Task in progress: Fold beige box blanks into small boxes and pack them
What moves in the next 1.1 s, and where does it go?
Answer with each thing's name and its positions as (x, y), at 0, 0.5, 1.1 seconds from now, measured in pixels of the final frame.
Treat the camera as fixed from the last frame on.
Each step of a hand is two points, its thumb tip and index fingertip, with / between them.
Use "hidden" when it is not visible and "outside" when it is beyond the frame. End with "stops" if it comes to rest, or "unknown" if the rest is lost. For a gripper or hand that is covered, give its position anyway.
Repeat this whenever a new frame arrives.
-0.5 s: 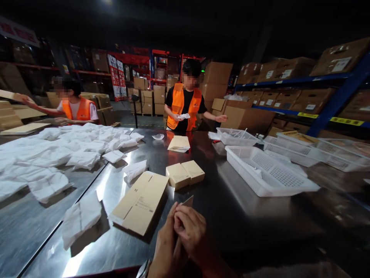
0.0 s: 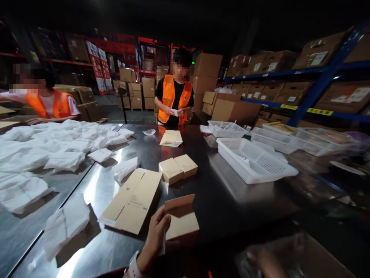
left hand: (173, 212)/(175, 206) (166, 216)/(167, 203) (180, 240)/(185, 231)
right hand: (239, 220)/(245, 232) (188, 212)/(192, 190) (183, 254)/(185, 234)

